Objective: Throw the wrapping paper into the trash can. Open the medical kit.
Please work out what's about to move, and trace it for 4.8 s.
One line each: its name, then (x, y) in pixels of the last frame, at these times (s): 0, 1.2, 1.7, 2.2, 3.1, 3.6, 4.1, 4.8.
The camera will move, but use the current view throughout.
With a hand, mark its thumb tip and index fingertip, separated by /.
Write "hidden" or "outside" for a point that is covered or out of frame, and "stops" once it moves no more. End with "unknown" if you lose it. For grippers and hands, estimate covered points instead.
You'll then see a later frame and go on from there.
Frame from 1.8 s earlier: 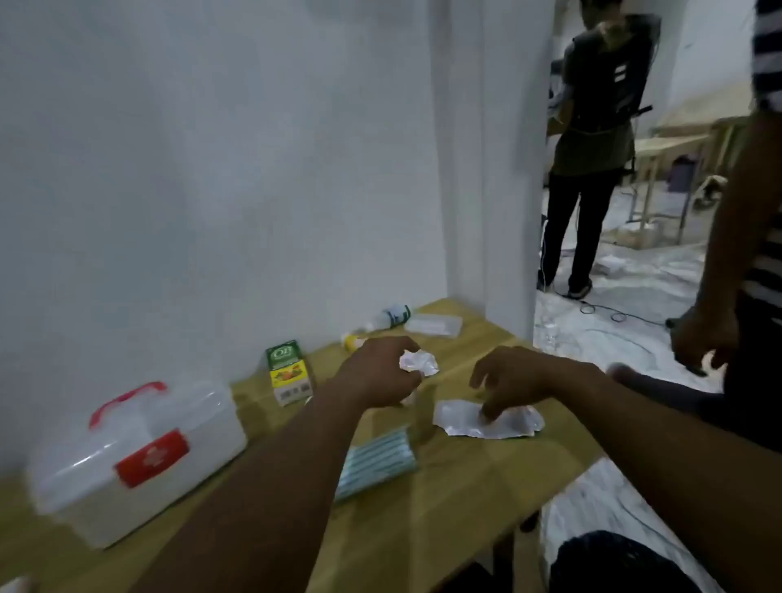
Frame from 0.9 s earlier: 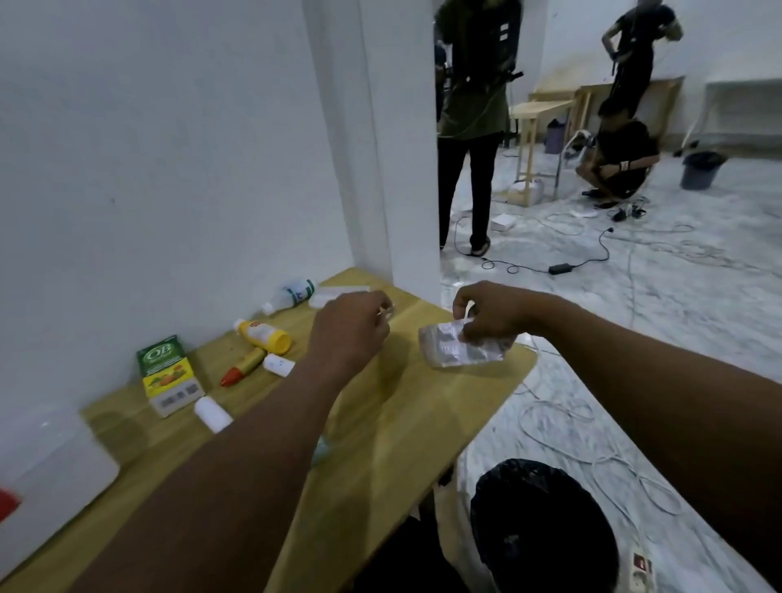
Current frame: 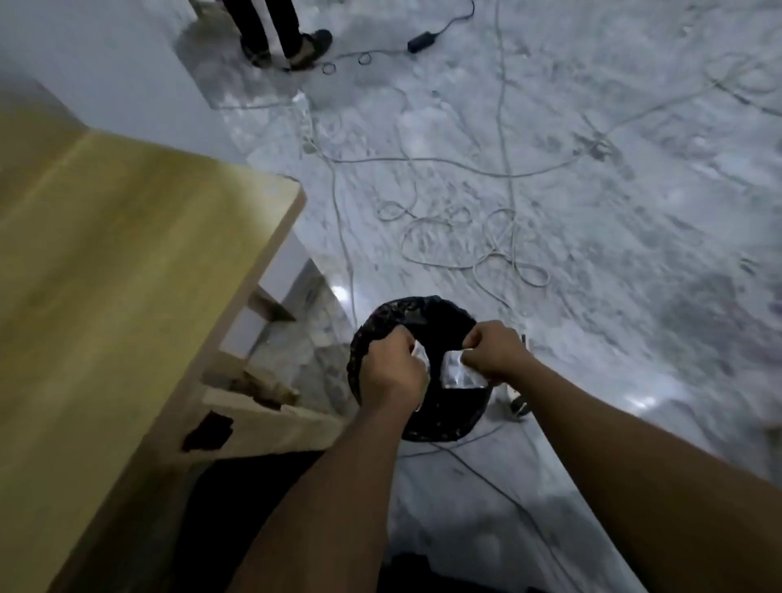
flat silver foil wrapper: (464, 370) outside hidden hidden hidden hidden hidden hidden
left hand: (408, 355)/(412, 349) (94, 121)/(137, 99) unknown
right hand: (467, 357)/(466, 356) (229, 95)/(233, 97) unknown

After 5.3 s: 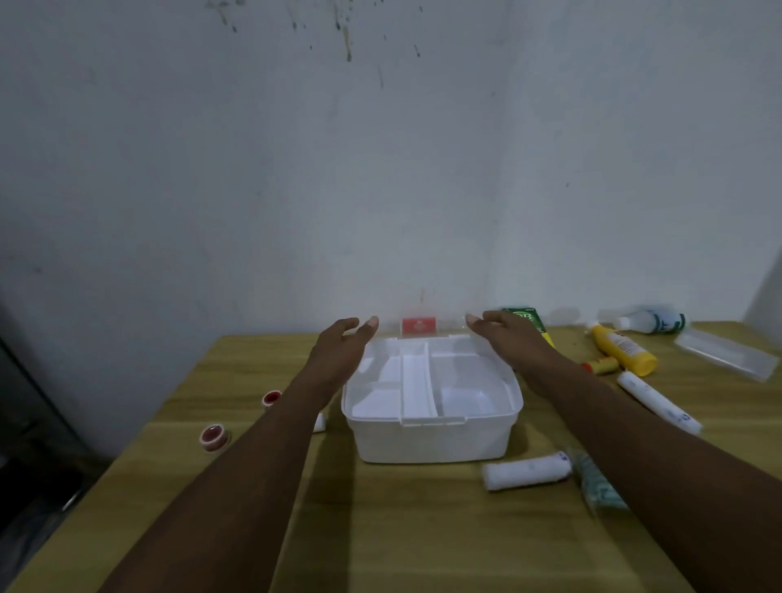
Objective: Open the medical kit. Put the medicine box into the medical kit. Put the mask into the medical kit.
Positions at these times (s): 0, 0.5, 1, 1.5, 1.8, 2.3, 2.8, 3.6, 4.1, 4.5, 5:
white medical kit with red latch: (431, 403) (428, 401) (427, 387) stops
green and yellow medicine box: (529, 325) (529, 325) (521, 338) (523, 309) (499, 336) (455, 369) (448, 376) (437, 374) stops
pack of blue face masks: (602, 484) (602, 484) (602, 484) (602, 484) (602, 484) (602, 484) (602, 484) (602, 484) (602, 484) (696, 551) (482, 369)
left hand: (375, 315)/(361, 316) (353, 363)/(355, 355) (342, 359)/(350, 348) (344, 356)/(350, 347) (346, 355)/(355, 347) (344, 355)/(355, 347) (343, 355)/(354, 347) (344, 356)/(350, 346) (368, 365)/(348, 346) (368, 369)/(344, 350) (355, 364)/(347, 357)
right hand: (466, 314)/(479, 314) (484, 357)/(495, 338) (513, 342)/(530, 332) (532, 304)/(541, 294) (517, 330)/(510, 309) (456, 373)/(446, 348) (449, 379)/(451, 349) (446, 378)/(448, 366) (558, 397)/(545, 391) (644, 519)/(612, 463) (482, 364)/(457, 343)

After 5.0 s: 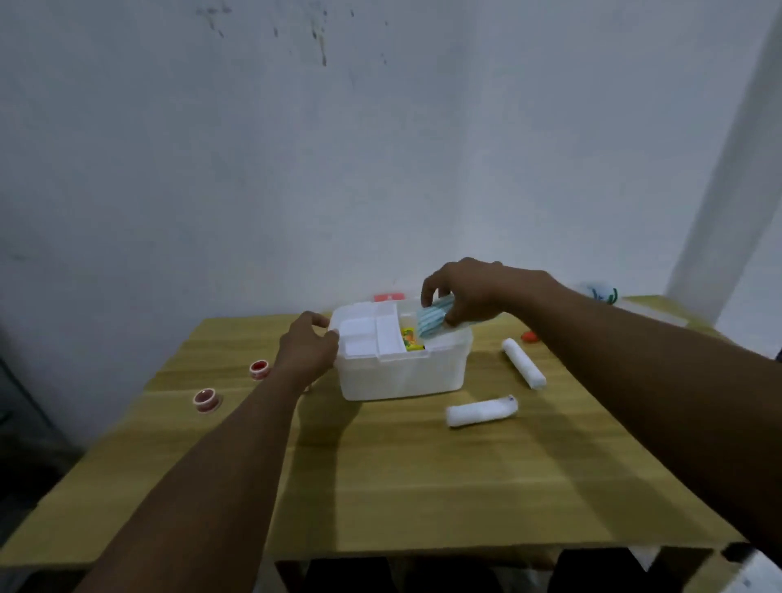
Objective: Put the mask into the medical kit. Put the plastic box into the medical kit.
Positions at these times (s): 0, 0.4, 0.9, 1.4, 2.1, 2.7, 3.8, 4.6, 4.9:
pack of blue face masks: (440, 317) (430, 345) hidden hidden hidden (424, 355) stops
flat clear plastic box: (654, 313) (654, 313) (654, 313) (654, 313) (646, 313) (640, 312) (442, 308) (415, 332) (411, 333)
left hand: (335, 329)/(328, 324) (334, 332)/(331, 325) (336, 331)/(334, 325) (342, 331)/(333, 323) (431, 276)/(425, 265) (619, 302)/(619, 301) (368, 304)/(362, 295) (352, 323)/(345, 309) (353, 324)/(345, 309)
right hand: (443, 322)/(423, 306) (411, 349)/(416, 347) (421, 343)/(431, 350) (425, 337)/(428, 344) (527, 279)/(519, 289) (653, 325)/(650, 314) (461, 311)/(455, 299) (426, 334)/(427, 328) (430, 326)/(422, 326)

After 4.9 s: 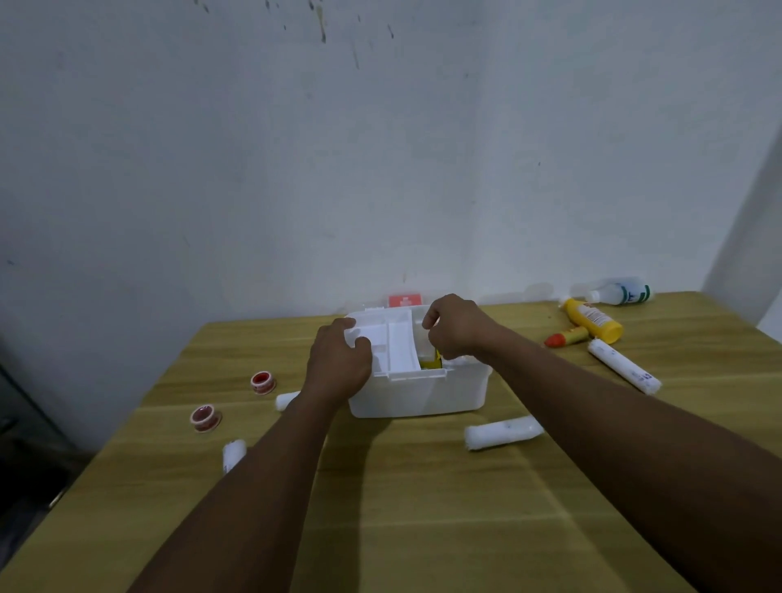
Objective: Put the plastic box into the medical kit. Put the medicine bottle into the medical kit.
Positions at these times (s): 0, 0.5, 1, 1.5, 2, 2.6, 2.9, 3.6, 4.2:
yellow bottle with white cap: (593, 319) (593, 319) (593, 319) (593, 319) (598, 324) (555, 222) (470, 261) (467, 316) (489, 331)
white bottle with green label: (622, 292) (622, 292) (622, 292) (622, 292) (613, 300) (607, 223) (512, 267) (488, 334) (507, 344)
left hand: (360, 334)/(351, 316) (362, 334)/(351, 317) (386, 323)/(371, 310) (570, 277)/(552, 266) (609, 294)/(577, 291) (555, 189)/(535, 192) (471, 237)/(456, 231) (471, 314)/(472, 301) (499, 294)/(491, 284)
right hand: (445, 335)/(435, 334) (435, 339)/(424, 336) (480, 302)/(469, 305) (626, 287)/(613, 279) (613, 301)/(599, 287) (596, 195)/(609, 195) (500, 244)/(513, 245) (474, 331)/(471, 311) (538, 304)/(547, 298)

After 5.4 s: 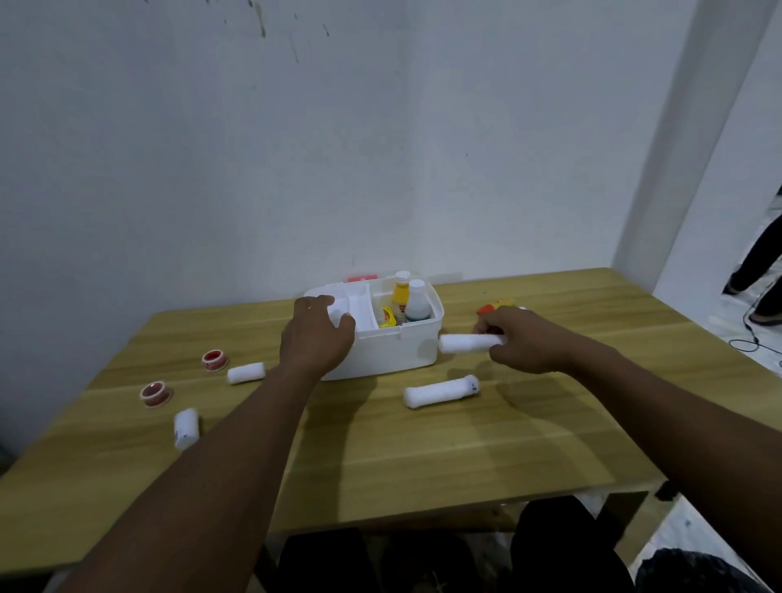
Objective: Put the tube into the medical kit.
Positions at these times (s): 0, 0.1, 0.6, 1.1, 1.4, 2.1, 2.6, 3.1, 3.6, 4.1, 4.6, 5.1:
long white roll: (470, 344) (457, 349) (464, 355) (507, 328) (507, 335) (500, 315) (429, 298) (429, 314) stops
long white roll: (441, 391) (441, 391) (465, 372) (486, 354) (498, 345) (490, 317) (444, 306) hidden hidden hidden hidden hidden
long white roll with blue print: (539, 323) (539, 323) (539, 323) (539, 323) (517, 327) (497, 310) (448, 300) hidden hidden hidden hidden hidden
small yellow bottle with red cap: (495, 308) (495, 308) (495, 308) (495, 308) (495, 308) (495, 308) (495, 308) (495, 308) (495, 308) (495, 308) (468, 276) (433, 234)
left hand: (346, 313)/(331, 297) (347, 313)/(332, 298) (354, 314)/(341, 296) (365, 314)/(351, 297) (364, 314)/(351, 300) stops
right hand: (492, 350)/(479, 346) (473, 369)/(468, 360) (482, 366)/(483, 370) (518, 347)/(532, 327) (512, 348)/(511, 330) (503, 324)/(488, 306) (438, 291)/(430, 290) (430, 297)/(430, 296) (437, 311)/(419, 301) (449, 268)/(435, 271) (490, 322)/(483, 318) (430, 219)/(437, 217)

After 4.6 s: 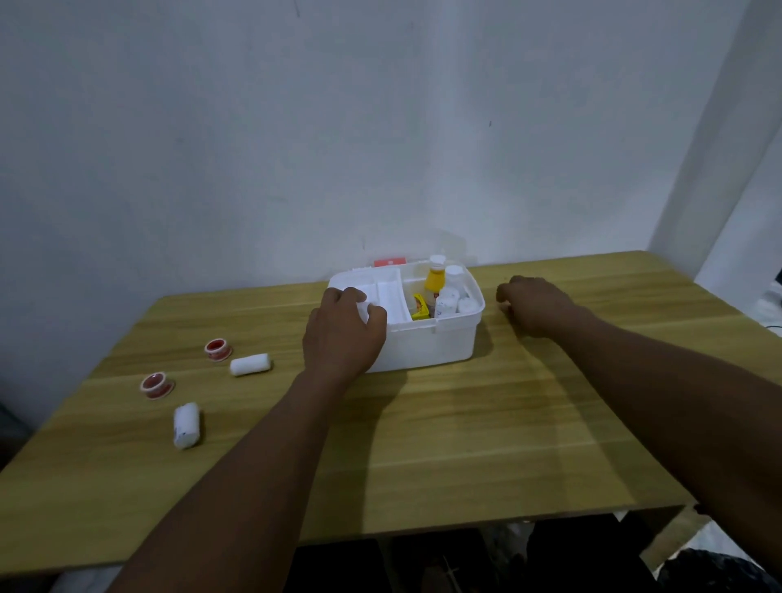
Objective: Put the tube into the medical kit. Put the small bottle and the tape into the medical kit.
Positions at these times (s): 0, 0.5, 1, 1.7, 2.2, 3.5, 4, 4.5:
small yellow bottle with red cap: (489, 261) (453, 216) (431, 305) stops
short white bandage roll: (250, 364) (250, 364) (250, 364) (250, 364) hidden (273, 365) (367, 276) (376, 276)
short white bandage roll: (187, 424) (187, 424) (187, 424) (187, 424) (187, 424) hidden (373, 309) hidden
left hand: (372, 304)/(361, 293) (376, 303)/(364, 293) (377, 303)/(363, 291) (375, 294)/(359, 279) (275, 316)/(264, 295) (279, 358)/(278, 362) (375, 270)/(375, 276) (371, 274)/(363, 299)
right hand: (512, 312)/(505, 307) (451, 199)/(458, 197) (431, 299)/(430, 287) (424, 274)/(418, 267) (307, 280)/(299, 285) (431, 260)/(438, 266) (437, 262)/(440, 259) (437, 264)/(439, 260)

